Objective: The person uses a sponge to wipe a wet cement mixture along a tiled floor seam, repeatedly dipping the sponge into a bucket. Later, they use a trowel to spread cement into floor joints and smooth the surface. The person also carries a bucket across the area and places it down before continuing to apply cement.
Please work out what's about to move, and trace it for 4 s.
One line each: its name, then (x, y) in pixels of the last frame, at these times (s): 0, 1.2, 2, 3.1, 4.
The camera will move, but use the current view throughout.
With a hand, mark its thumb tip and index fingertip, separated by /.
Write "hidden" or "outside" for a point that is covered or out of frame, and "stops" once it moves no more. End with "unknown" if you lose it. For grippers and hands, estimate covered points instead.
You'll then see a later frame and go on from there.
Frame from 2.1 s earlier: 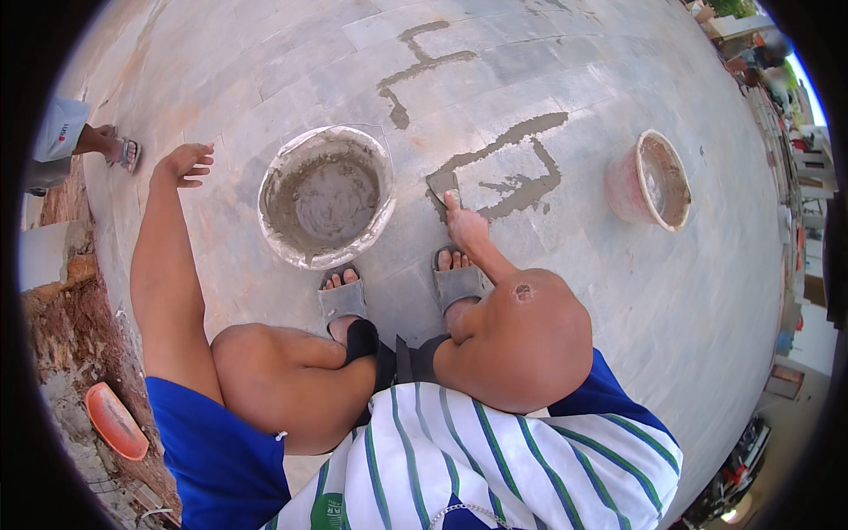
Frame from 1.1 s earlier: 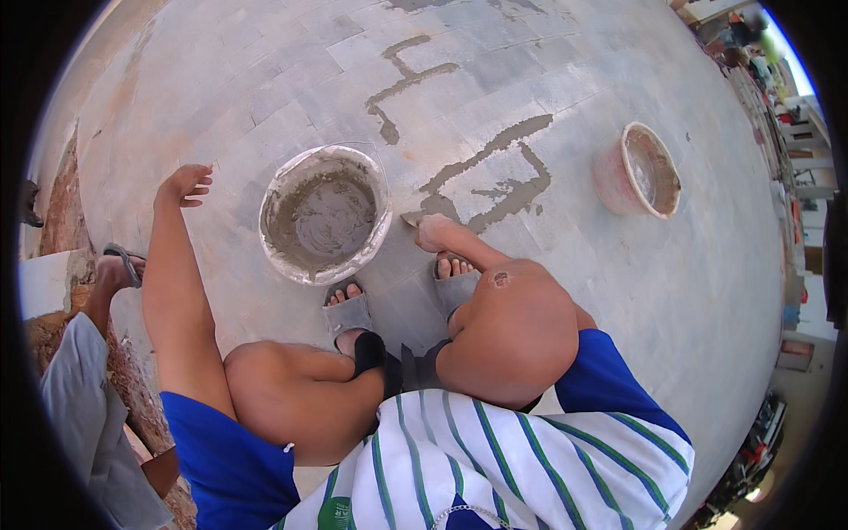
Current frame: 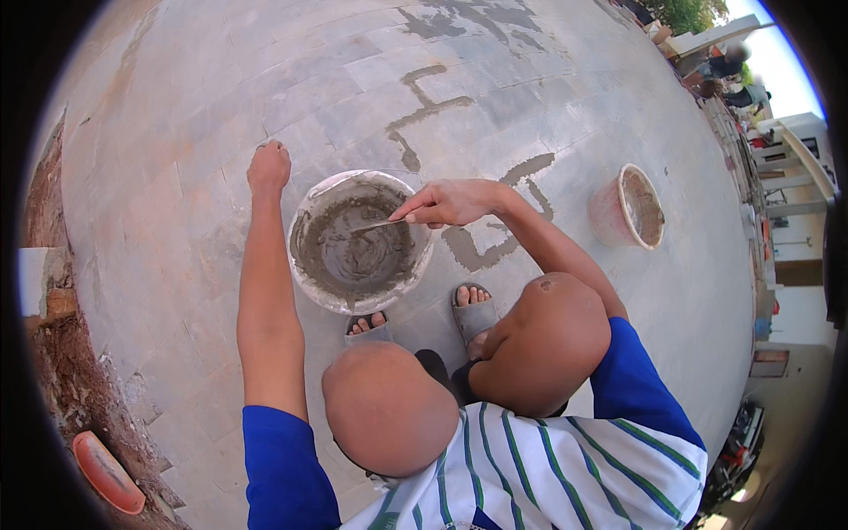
metal putty knife: (379, 225) (438, 169) (452, 161) (442, 152) (450, 147)
left hand: (276, 147)/(270, 147) (183, 212)/(181, 226) (175, 228)/(175, 240) (178, 244)/(178, 255) (188, 255)/(189, 265)
right hand: (413, 222)/(397, 221) (444, 190)/(439, 176) (458, 177)/(453, 166) (447, 156)/(446, 160) (456, 142)/(456, 143)

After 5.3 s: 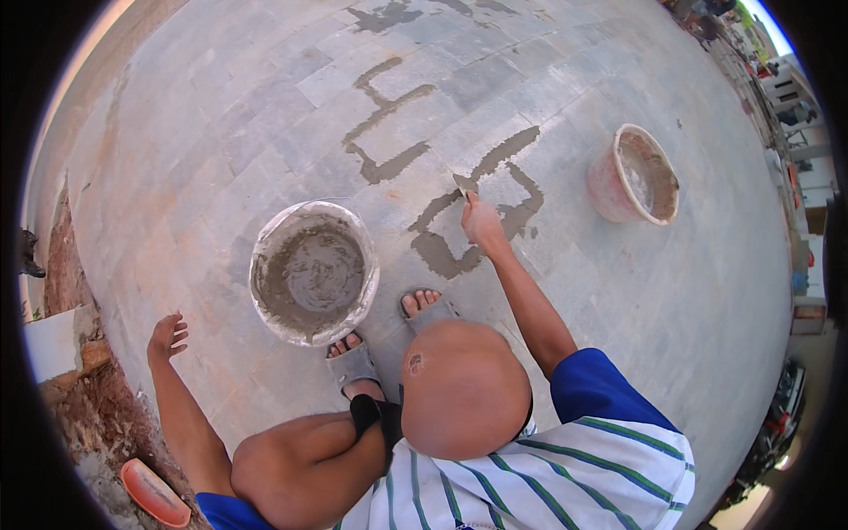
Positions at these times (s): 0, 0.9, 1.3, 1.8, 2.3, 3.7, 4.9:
metal putty knife: (466, 187) (442, 147) (450, 141) (460, 135) (467, 134) hidden (450, 169)
left hand: (177, 312)/(181, 318) (165, 341)/(170, 347) (158, 333)/(162, 338) (148, 349)/(152, 354) (146, 354)/(151, 359) (174, 336)/(178, 342) (244, 274)/(267, 281)
right hand: (467, 203)/(468, 193) (456, 166)/(449, 153) (468, 158)/(459, 147) (474, 148)/(465, 141) (481, 145)/(474, 139) (437, 131)/(434, 130) (473, 172)/(474, 182)

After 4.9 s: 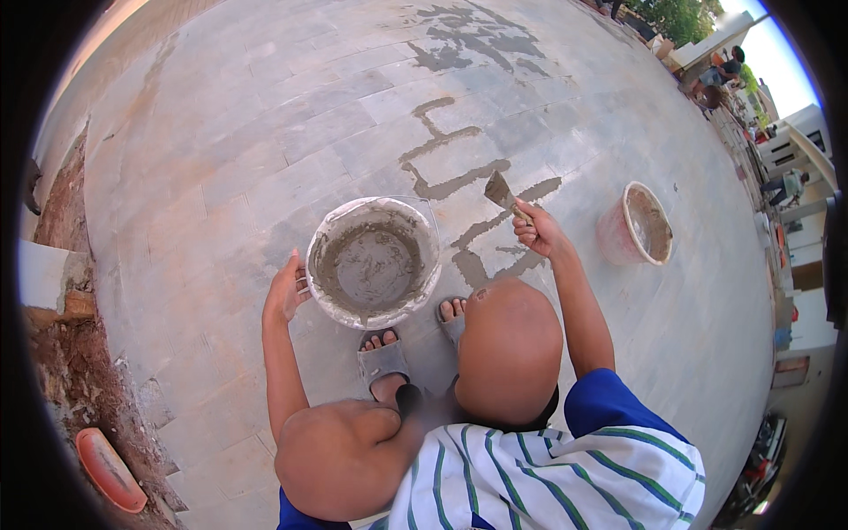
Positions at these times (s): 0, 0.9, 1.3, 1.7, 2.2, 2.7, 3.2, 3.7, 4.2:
metal putty knife: (502, 195) (425, 215) (421, 208) (411, 211) (407, 219) hidden hidden hidden hidden
white bucket of wet cement: (374, 262) (277, 300) (273, 306) (273, 305) (275, 302) (272, 306) (299, 287) (359, 277) (343, 270)
left hand: (293, 252)/(311, 266) (221, 352)/(240, 350) (230, 354)/(241, 346) (230, 355)/(240, 344) (231, 353)/(241, 342) (230, 355)/(241, 342) (294, 333)/(296, 320) (426, 443)/(414, 416) (442, 400)/(438, 388)
right hand: (521, 200)/(519, 208) (434, 236)/(432, 220) (428, 230)/(426, 215) (422, 231)/(419, 215) (413, 242)/(411, 225) (424, 203)/(425, 207) (378, 204)/(377, 208) (334, 223)/(333, 224) (428, 189)/(426, 189)

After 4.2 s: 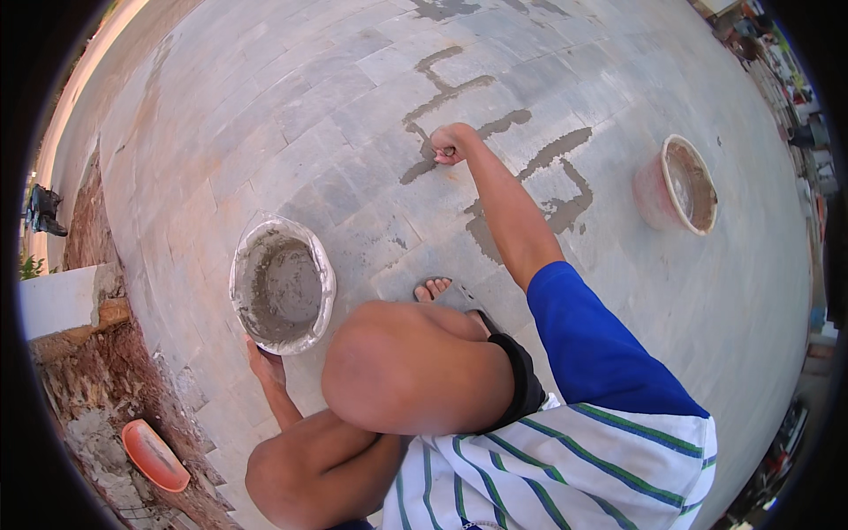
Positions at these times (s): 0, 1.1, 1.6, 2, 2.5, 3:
metal putty knife: hidden (470, 198) (485, 194) (436, 190) (405, 136) (474, 138)
left hand: (371, 440)/(369, 427) (247, 336)/(261, 326) (252, 331)/(264, 319) (244, 336)/(258, 328) (251, 325)/(271, 322) (256, 323)/(276, 320)
right hand: (438, 150)/(435, 151) (486, 217)/(480, 204) (493, 215)/(492, 202) (449, 211)/(446, 197) (421, 146)/(419, 139) (482, 152)/(481, 148)

